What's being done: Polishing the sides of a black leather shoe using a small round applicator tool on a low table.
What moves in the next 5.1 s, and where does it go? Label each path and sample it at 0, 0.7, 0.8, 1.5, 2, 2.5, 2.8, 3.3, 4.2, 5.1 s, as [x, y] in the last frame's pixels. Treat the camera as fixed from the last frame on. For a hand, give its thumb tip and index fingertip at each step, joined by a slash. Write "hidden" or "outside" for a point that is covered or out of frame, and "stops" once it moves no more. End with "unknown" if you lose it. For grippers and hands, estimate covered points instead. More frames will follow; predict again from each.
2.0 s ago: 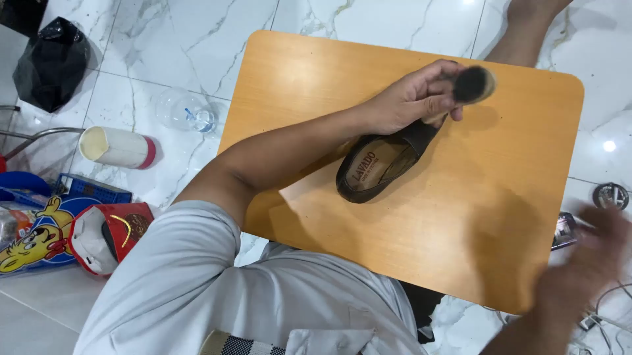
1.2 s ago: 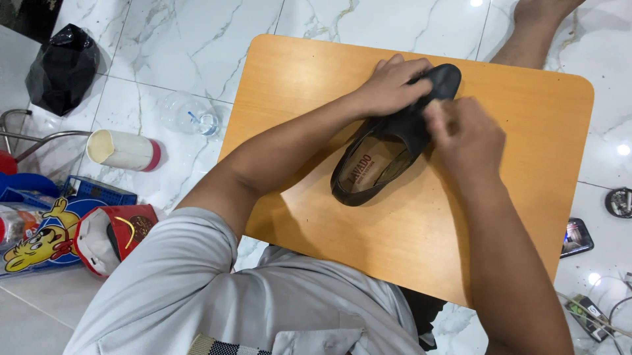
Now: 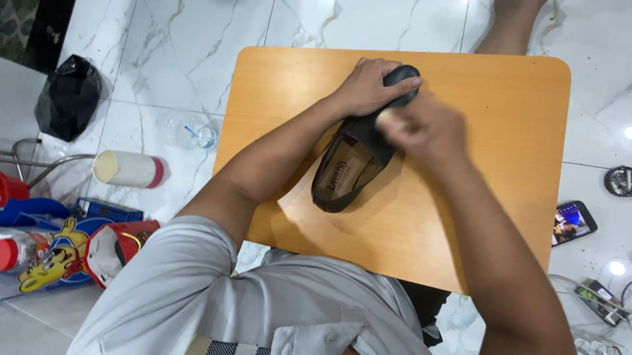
small wooden polish brush: [391, 121] [403, 114] [376, 136] [406, 122] [382, 168] [402, 140] [387, 157] [415, 106] [380, 154] [454, 136]
left hand: [419, 85]/[397, 93] [414, 83]/[391, 93] [412, 85]/[385, 93] [413, 85]/[387, 95] [414, 89]/[389, 98] [416, 90]/[395, 100] [413, 87]/[389, 97] [414, 90]/[383, 99] [410, 83]/[387, 98] [413, 83]/[391, 94]
right hand: [386, 125]/[395, 113] [405, 109]/[413, 118] [383, 128]/[392, 130] [417, 116]/[420, 119] [386, 158]/[394, 160] [411, 133]/[414, 135] [388, 151]/[396, 153] [419, 102]/[425, 113] [387, 136]/[395, 142] [621, 148]/[618, 152]

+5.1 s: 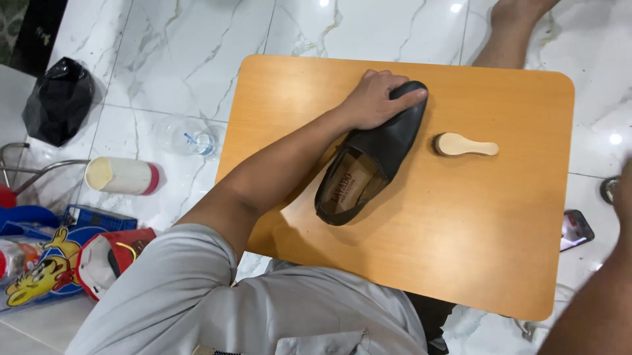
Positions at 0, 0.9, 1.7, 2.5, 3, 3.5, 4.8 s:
black leather shoe: [373, 153] [367, 154] [363, 152] [364, 155] [363, 154] [358, 154] [363, 156]
small wooden polish brush: [464, 146] [464, 146] [459, 169] [406, 144] [410, 135] [377, 165] [429, 145]
right hand: [617, 160]/[614, 163] [610, 184]/[613, 186] [392, 144]/[403, 122] [408, 142]/[404, 124] [404, 129]/[422, 140] [379, 160]/[394, 174] unknown

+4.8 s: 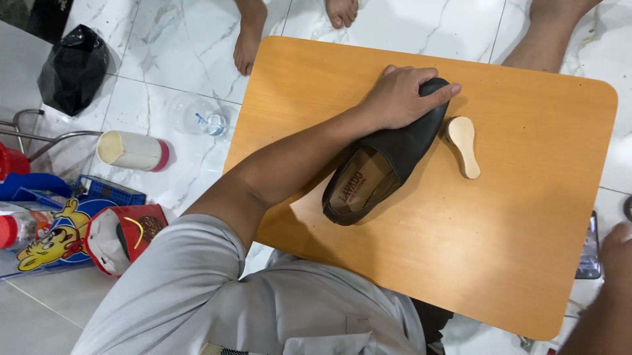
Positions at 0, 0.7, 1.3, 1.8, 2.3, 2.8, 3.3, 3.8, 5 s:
black leather shoe: [387, 152] [378, 153] [385, 152] [384, 151] [378, 150] [376, 150] [374, 153] [370, 155] [383, 155]
small wooden polish brush: [464, 145] [464, 145] [464, 145] [451, 123] [413, 146] [403, 164] [438, 120] [387, 158] [403, 156]

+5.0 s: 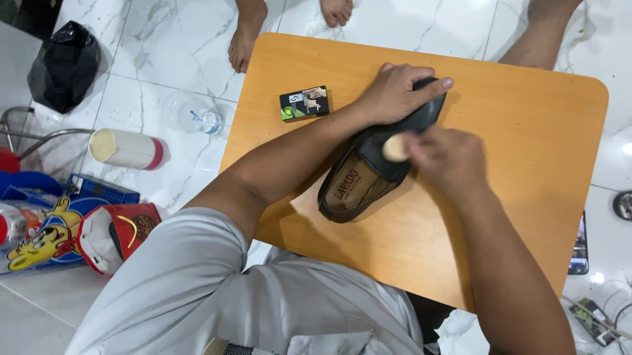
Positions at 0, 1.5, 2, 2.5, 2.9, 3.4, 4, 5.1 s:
black leather shoe: [379, 149] [392, 186] [392, 186] [392, 186] [392, 186] [384, 158] stops
small wooden polish brush: [400, 148] hidden hidden hidden [436, 161] [459, 132] [415, 179] [428, 169]
left hand: [447, 87]/[418, 102] [231, 195]/[233, 191] [269, 207]/[270, 201] [265, 135]/[264, 125] [497, 99]/[495, 74] [482, 95]/[444, 102] [477, 98]/[439, 109] [475, 93]/[442, 108]

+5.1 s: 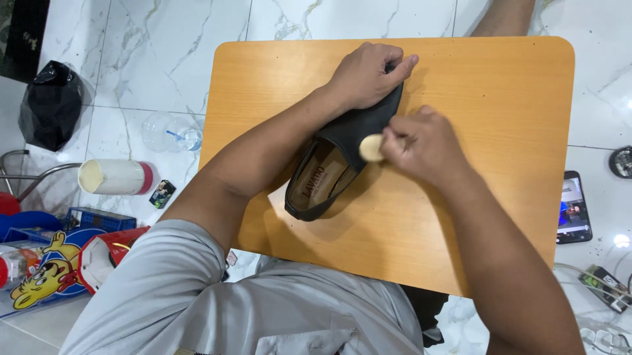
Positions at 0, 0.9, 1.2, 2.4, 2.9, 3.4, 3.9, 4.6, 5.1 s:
small wooden polish brush: [375, 148] [366, 160] [383, 139] [397, 124] [385, 130] [371, 146] [355, 159] [361, 161] [357, 154]
right hand: [388, 137]/[390, 148] [378, 143]/[387, 157] [402, 131]/[397, 134] [414, 109]/[416, 119] [398, 116]/[400, 123] [380, 138]/[387, 138] [365, 145]/[371, 154] [368, 148]/[383, 158] [369, 140]/[376, 153]

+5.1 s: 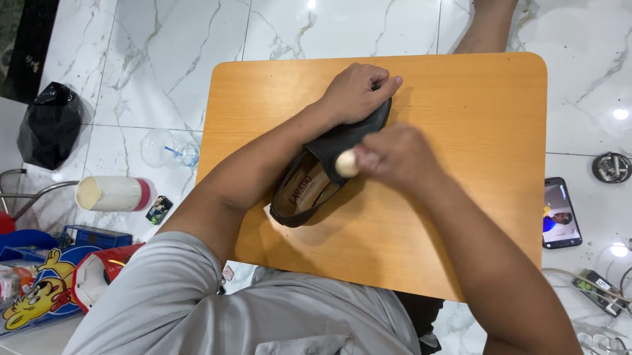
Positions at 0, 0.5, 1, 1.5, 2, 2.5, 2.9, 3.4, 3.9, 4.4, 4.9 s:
small wooden polish brush: [350, 163] [351, 160] [347, 167] [367, 164] [366, 167] [366, 161] [340, 188] [331, 197] [334, 179] [329, 187] [329, 181]
right hand: [360, 150]/[367, 161] [361, 153]/[367, 161] [357, 154]/[362, 162] [370, 156]/[374, 163] [367, 158]/[380, 169] [371, 151]/[379, 162] [346, 169]/[370, 180] [335, 180]/[353, 184] [345, 161]/[363, 175] [338, 165]/[357, 179] [338, 161]/[356, 174]

